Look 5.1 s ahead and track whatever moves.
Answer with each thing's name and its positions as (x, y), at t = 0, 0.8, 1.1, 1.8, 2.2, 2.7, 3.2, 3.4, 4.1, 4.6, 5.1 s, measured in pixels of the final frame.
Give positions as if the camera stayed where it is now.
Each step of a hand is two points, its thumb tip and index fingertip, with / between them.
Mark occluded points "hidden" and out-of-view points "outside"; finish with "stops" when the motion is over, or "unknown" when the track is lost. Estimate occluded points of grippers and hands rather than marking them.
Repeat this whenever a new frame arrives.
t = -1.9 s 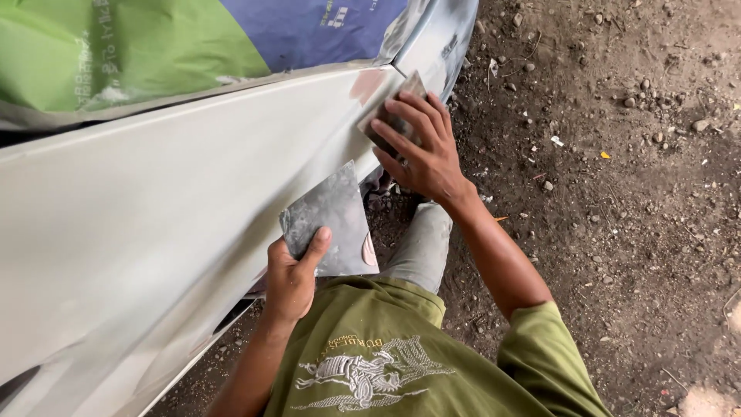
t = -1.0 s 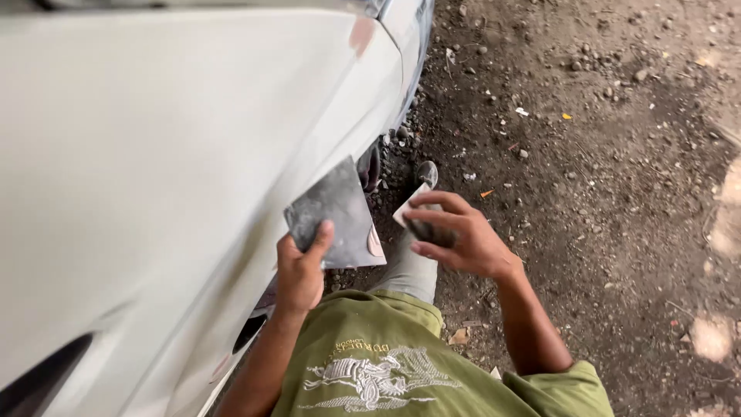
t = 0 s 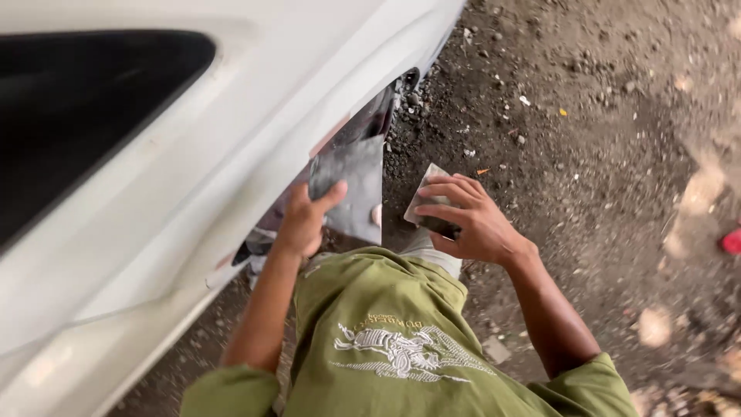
large gray metal putty plate: (350, 189) (300, 335) (267, 337) (346, 271) (258, 319) (236, 305) (334, 259) (339, 244) (321, 222) (336, 181) (353, 177)
small dark metal putty spreader: (435, 203) (364, 287) (349, 296) (346, 215) (248, 271) (223, 256) (346, 205) (382, 178) (369, 100) (382, 194) (391, 180)
left hand: (337, 185)/(320, 181) (295, 341)/(298, 340) (262, 341)/(266, 334) (330, 269)/(335, 264) (248, 328)/(253, 310) (217, 313)/(228, 298) (324, 254)/(335, 245) (329, 239)/(336, 230) (310, 225)/(315, 226) (331, 188)/(333, 195) (349, 183)/(345, 193)
right hand: (430, 236)/(416, 213) (368, 299)/(359, 277) (364, 294)/(347, 272) (399, 208)/(361, 193) (375, 80)/(399, 71) (316, 120)/(352, 106) (377, 207)/(350, 201) (414, 174)/(388, 156) (352, 118)/(356, 101) (392, 219)/(381, 199) (402, 208)/(382, 200)

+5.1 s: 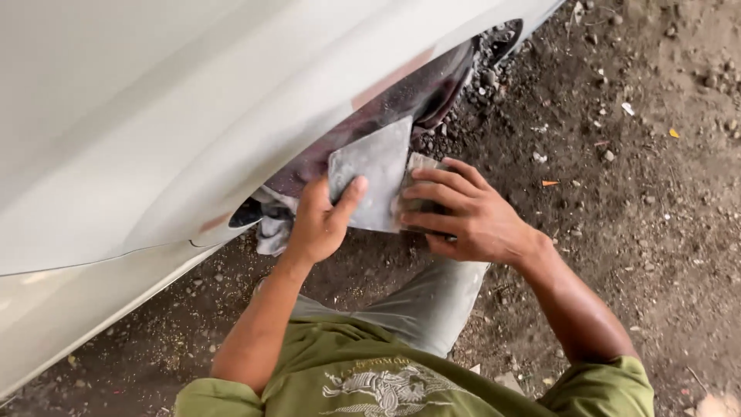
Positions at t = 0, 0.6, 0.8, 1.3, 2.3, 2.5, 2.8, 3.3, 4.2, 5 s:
large gray metal putty plate: (370, 177) (329, 213) (331, 213) (331, 217) (338, 196) (346, 201) (320, 212) (313, 217) (310, 213) (307, 211)
small dark metal putty spreader: (425, 192) (427, 74) (426, 82) (419, 81) (425, 197) (397, 208) (405, 108) (406, 90) (394, 104) (385, 115)
left hand: (362, 184)/(356, 197) (325, 216)/(324, 222) (327, 217)/(325, 229) (326, 220)/(326, 222) (331, 202)/(332, 209) (338, 210)/(339, 210) (316, 219)/(317, 225) (308, 222)/(310, 220) (307, 218)/(310, 224) (302, 217)/(307, 221)
right hand: (430, 234)/(404, 219) (397, 103)/(404, 73) (393, 106)/(403, 80) (394, 113)/(399, 83) (430, 232)/(405, 217) (404, 247)/(375, 235) (386, 143)/(386, 111) (376, 113)/(382, 88) (367, 131)/(371, 106) (364, 140)/(364, 112)

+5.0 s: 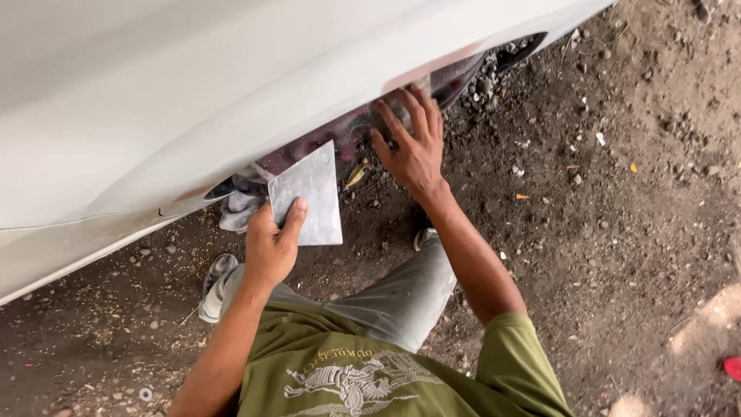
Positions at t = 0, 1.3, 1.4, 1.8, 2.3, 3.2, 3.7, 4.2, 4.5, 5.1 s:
large gray metal putty plate: (307, 197) (329, 207) (325, 205) (320, 199) (358, 189) (306, 210) (297, 211) (303, 213) stops
small dark metal putty spreader: (402, 108) (487, 69) (488, 61) (462, 81) (428, 203) (419, 102) (401, 107) (450, 85) (454, 79) (426, 114)
left hand: (303, 203)/(304, 208) (324, 214)/(322, 215) (319, 211)/(318, 211) (315, 205)/(314, 203) (341, 191)/(342, 207) (304, 216)/(302, 218) (293, 217)/(293, 214) (300, 218)/(299, 218) stops
right hand: (374, 130)/(382, 100) (450, 102)/(470, 68) (452, 93)/(470, 60) (427, 98)/(444, 75) (412, 243)/(403, 212) (385, 128)/(392, 99) (371, 127)/(379, 103) (411, 119)/(430, 88) (415, 109)/(432, 78) (400, 141)/(411, 114)

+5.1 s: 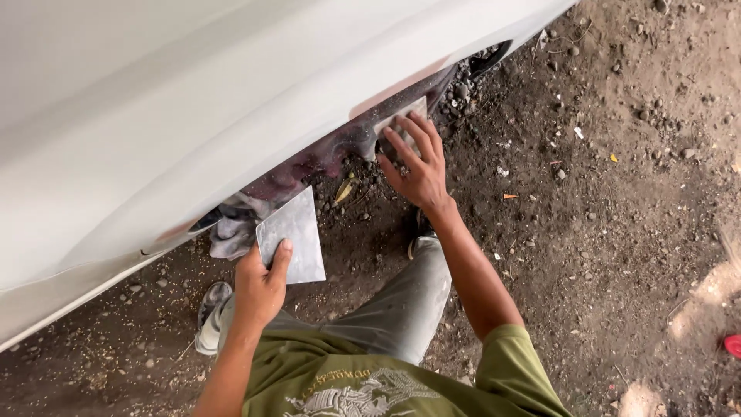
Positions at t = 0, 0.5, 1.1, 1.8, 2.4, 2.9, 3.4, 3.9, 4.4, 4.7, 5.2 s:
large gray metal putty plate: (292, 239) (292, 239) (292, 236) (330, 204) (298, 228) (294, 234) (294, 234) (294, 237) (286, 237) (286, 238) (279, 242)
small dark metal putty spreader: (403, 130) (418, 100) (398, 116) (401, 236) (437, 89) (425, 107) (426, 97) (410, 124) (407, 109) (393, 123) (388, 116)
left hand: (288, 243)/(287, 240) (288, 244)/(287, 236) (288, 242)/(289, 236) (323, 214)/(318, 224) (294, 235)/(294, 231) (290, 239)/(288, 236) (289, 239)/(288, 233) (290, 242)/(291, 240) (284, 244)/(284, 241) (283, 244)/(284, 242) (275, 247)/(278, 245)
right hand: (381, 158)/(387, 131) (385, 133)/(395, 105) (375, 145)/(385, 117) (407, 273)/(379, 258) (406, 119)/(419, 88) (394, 125)/(405, 100) (390, 124)/(404, 95) (382, 146)/(392, 118) (370, 127)/(382, 102) (368, 149)/(376, 121) (357, 141)/(362, 114)

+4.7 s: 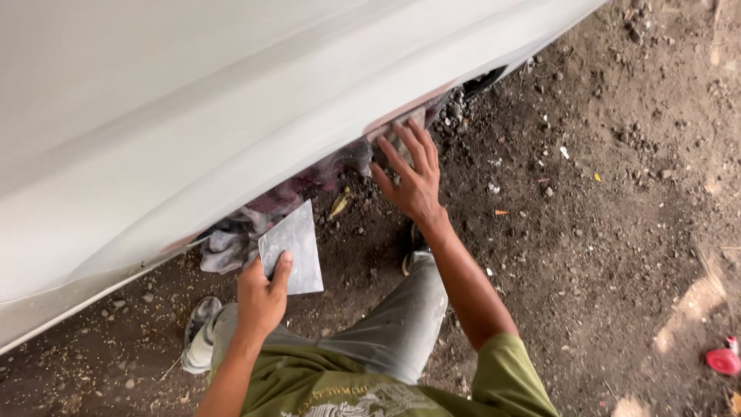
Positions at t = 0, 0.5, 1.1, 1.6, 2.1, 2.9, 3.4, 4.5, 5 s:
large gray metal putty plate: (292, 249) (284, 253) (314, 247) (512, 315) outside outside outside outside outside
small dark metal putty spreader: (399, 139) (399, 133) (357, 310) (462, 315) (676, 281) outside outside outside outside
left hand: (289, 255)/(289, 253) (281, 258)/(282, 256) (304, 254)/(308, 259) (508, 356)/(502, 297) outside/(733, 218) outside/(729, 357) outside outside outside
right hand: (374, 164)/(384, 137) (367, 155)/(375, 130) (351, 354)/(346, 311) (456, 330)/(471, 296) (646, 288)/(694, 235) outside outside outside outside

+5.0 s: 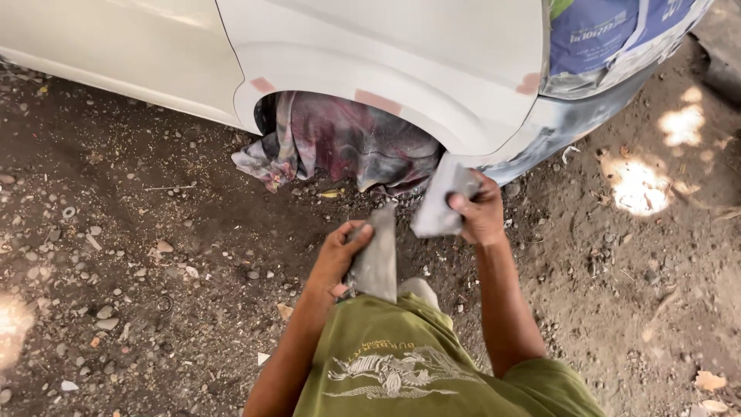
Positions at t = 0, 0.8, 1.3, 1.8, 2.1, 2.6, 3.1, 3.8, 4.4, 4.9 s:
large gray metal putty plate: (373, 257) (426, 55) (418, 8) outside outside outside outside outside outside (410, 6)
small dark metal putty spreader: (443, 199) (462, 66) (523, 7) outside outside outside outside outside outside outside
left hand: (369, 230)/(372, 229) (422, 46)/(414, 30) outside outside outside outside outside outside outside outside/(444, 1)
right hand: (445, 194)/(444, 187) (471, 90)/(448, 66) (522, 24)/outside outside outside outside outside outside outside outside

